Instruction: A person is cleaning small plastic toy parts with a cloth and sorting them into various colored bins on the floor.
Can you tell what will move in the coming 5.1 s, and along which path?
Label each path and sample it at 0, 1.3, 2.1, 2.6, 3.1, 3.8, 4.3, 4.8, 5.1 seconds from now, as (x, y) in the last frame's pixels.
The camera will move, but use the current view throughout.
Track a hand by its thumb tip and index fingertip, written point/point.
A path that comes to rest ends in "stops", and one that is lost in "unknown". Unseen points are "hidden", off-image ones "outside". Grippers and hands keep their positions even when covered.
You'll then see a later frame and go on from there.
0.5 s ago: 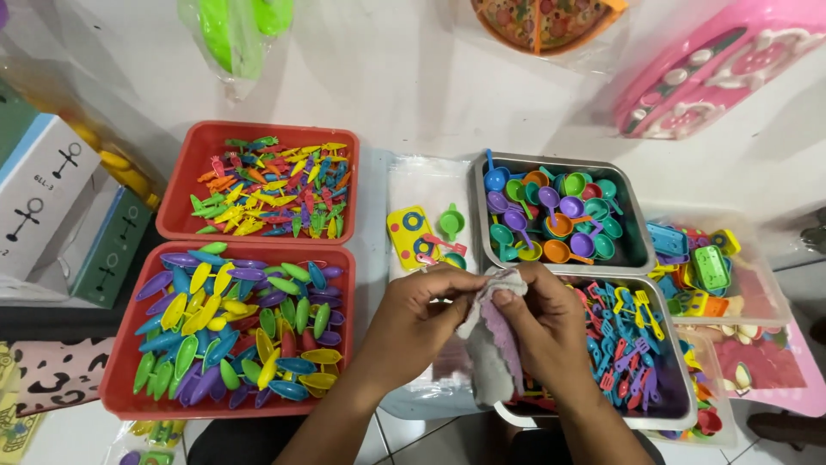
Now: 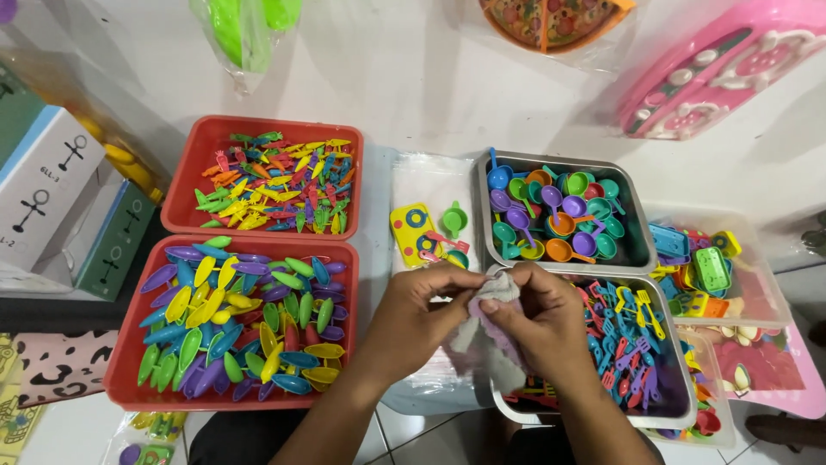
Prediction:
purple and grey cloth: (490, 328) (493, 305) (508, 294) (494, 305) (486, 298) (509, 289) (516, 294) stops
small purple plastic toy pieces: hidden (476, 279) (477, 273) (475, 269) (461, 269) (471, 277) (481, 288) (492, 281) (493, 282)
left hand: (477, 300)/(490, 284) (475, 299)/(478, 264) (480, 293)/(479, 257) (482, 292)/(473, 258) (469, 281)/(458, 252) (460, 294)/(474, 260) (484, 302)/(484, 283) (493, 290)/(496, 262) (499, 298)/(494, 273)
right hand: (488, 306)/(493, 292) (496, 297)/(488, 285) (535, 266)/(509, 264) (453, 354)/(483, 247) (442, 376)/(445, 311) (503, 283)/(506, 276) (496, 286)/(505, 274) (492, 283)/(502, 276) (496, 290)/(506, 280)

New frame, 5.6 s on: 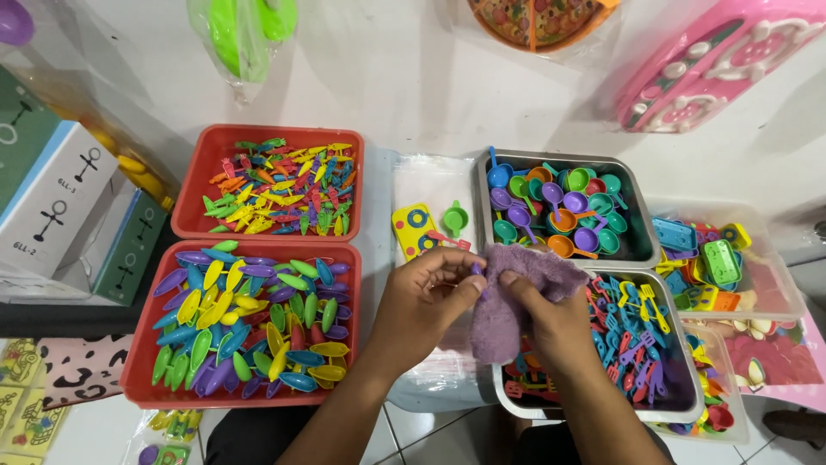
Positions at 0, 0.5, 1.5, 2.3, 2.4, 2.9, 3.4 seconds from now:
purple and grey cloth: (516, 294) (524, 289) (517, 295) (518, 302) (518, 299) (513, 288) (557, 250)
left hand: (482, 284)/(485, 264) (481, 279)/(487, 269) (488, 279)/(480, 253) (497, 291)/(491, 261) (496, 290)/(490, 258) (494, 284)/(483, 252) (489, 280)/(488, 252)
right hand: (492, 269)/(503, 276) (496, 276)/(510, 270) (502, 283)/(509, 260) (503, 286)/(503, 265) (504, 287)/(503, 264) (506, 273)/(502, 261) (581, 235)/(575, 230)

